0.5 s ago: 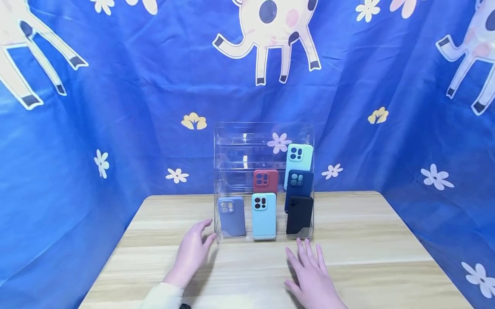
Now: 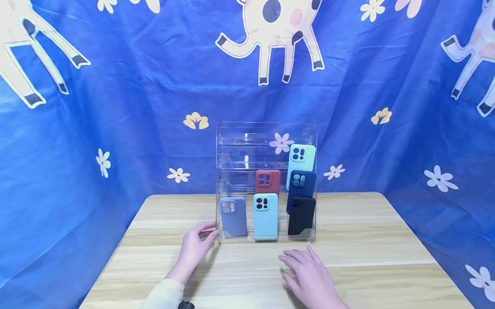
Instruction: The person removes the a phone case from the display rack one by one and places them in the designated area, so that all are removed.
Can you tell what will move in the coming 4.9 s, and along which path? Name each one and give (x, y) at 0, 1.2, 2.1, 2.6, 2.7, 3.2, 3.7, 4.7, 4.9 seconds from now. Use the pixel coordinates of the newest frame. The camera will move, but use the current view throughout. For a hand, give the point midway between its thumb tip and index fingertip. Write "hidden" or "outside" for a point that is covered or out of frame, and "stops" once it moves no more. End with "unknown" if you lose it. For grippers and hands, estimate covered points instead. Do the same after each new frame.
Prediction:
black phone case: (302, 216) (302, 216) (301, 217) (299, 212) (298, 211) (276, 232) (240, 277) (233, 287) (233, 288)
right hand: (269, 266) (296, 199) (297, 205) (295, 202) (295, 201) (275, 217) (239, 251) (228, 262) (228, 262)

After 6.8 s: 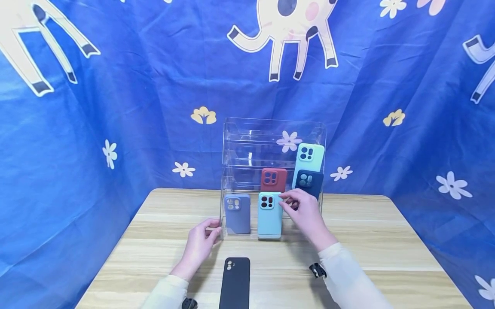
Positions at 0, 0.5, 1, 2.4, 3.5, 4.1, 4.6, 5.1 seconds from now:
mint green phone case: (270, 215) (270, 215) (270, 215) (270, 212) (265, 241) (266, 268) (265, 278) (265, 284)
right hand: (266, 201) (268, 197) (268, 199) (270, 199) (266, 220) (263, 240) (262, 248) (260, 252)

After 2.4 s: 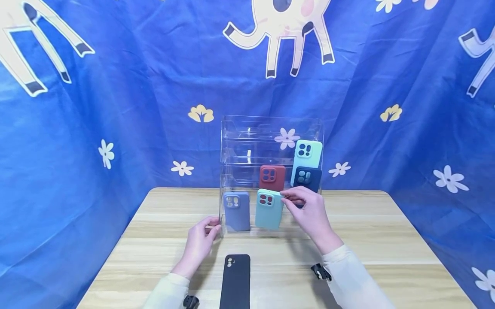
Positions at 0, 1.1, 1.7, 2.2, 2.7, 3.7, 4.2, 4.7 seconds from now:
mint green phone case: (269, 209) (265, 238) (266, 265) (265, 275) (265, 281) stops
right hand: (268, 197) (265, 218) (262, 237) (261, 245) (260, 250) (259, 255) (257, 244) (247, 221)

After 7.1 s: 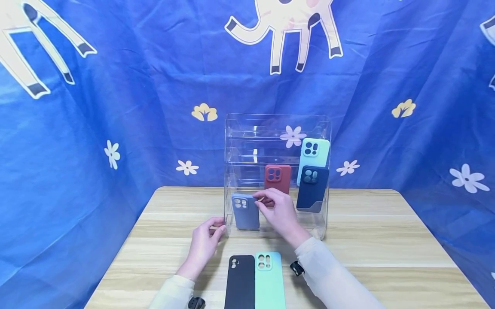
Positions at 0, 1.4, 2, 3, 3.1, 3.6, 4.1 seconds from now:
lavender phone case: (246, 212) (280, 232) (300, 260) (299, 282) stops
right hand: (241, 200) (281, 213) (300, 234) (293, 251) (293, 252) (292, 255) (291, 256)

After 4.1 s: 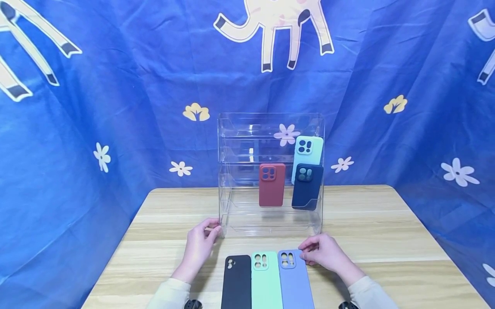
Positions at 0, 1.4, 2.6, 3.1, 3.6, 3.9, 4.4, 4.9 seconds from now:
navy blue phone case: (307, 186) (307, 186) (307, 186) (308, 188) (308, 186) (311, 179) (313, 184) (316, 208)
right hand: (287, 255) (304, 197) (307, 170) (309, 171) (310, 171) (316, 166) (321, 168) (320, 188)

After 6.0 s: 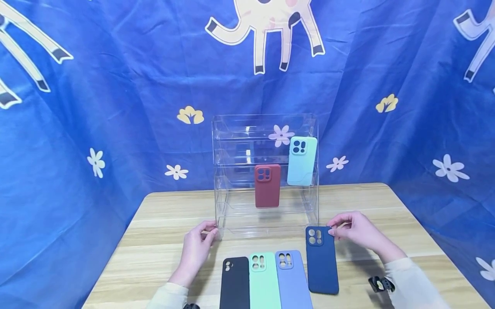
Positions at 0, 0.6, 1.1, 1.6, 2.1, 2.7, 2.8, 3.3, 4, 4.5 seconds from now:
navy blue phone case: (322, 260) (323, 277) stops
right hand: (316, 232) (311, 248) (310, 252) (311, 253) (308, 246) (289, 208) (285, 199) (273, 171) (265, 170) (269, 170)

